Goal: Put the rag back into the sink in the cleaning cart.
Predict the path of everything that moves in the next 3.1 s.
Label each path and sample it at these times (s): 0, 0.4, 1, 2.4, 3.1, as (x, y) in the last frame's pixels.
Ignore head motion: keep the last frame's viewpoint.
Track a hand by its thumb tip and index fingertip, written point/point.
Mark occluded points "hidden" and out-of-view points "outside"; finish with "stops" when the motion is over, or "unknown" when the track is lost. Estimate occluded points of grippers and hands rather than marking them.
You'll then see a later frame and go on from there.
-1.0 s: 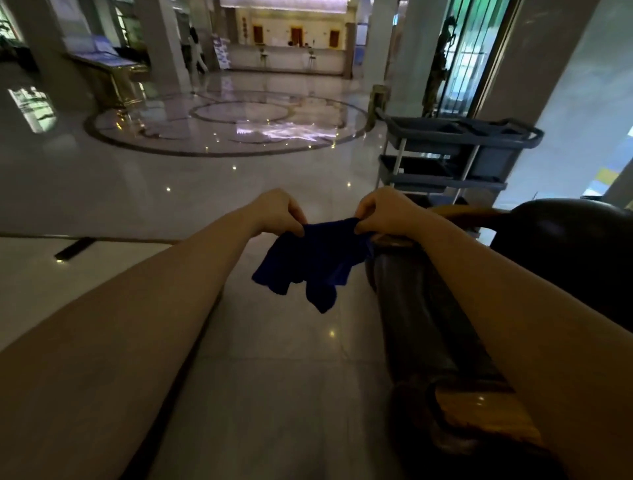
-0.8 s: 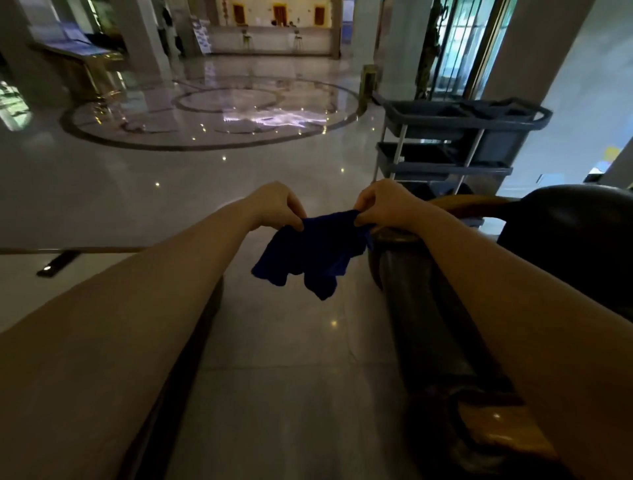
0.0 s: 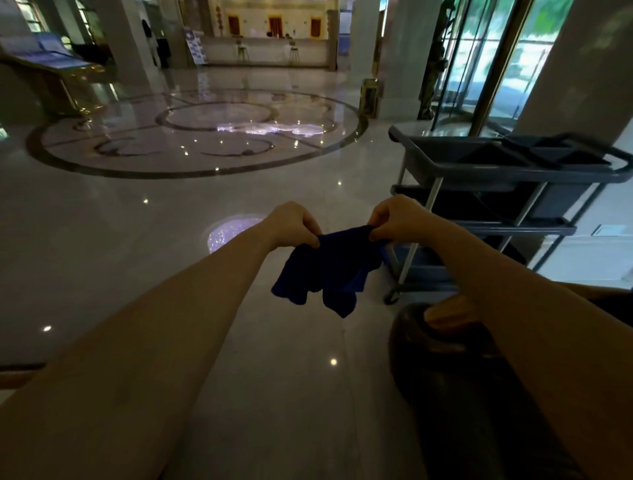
dark blue rag: (331, 265) (334, 182) (374, 137) (462, 128) (454, 161)
left hand: (316, 241)/(320, 236) (327, 162)/(331, 161) (373, 123)/(375, 123) (463, 120)/(466, 121) (455, 156)/(457, 156)
right hand: (369, 234)/(368, 231) (363, 166)/(362, 162) (397, 128)/(396, 124) (478, 126)/(478, 125) (465, 163)/(467, 163)

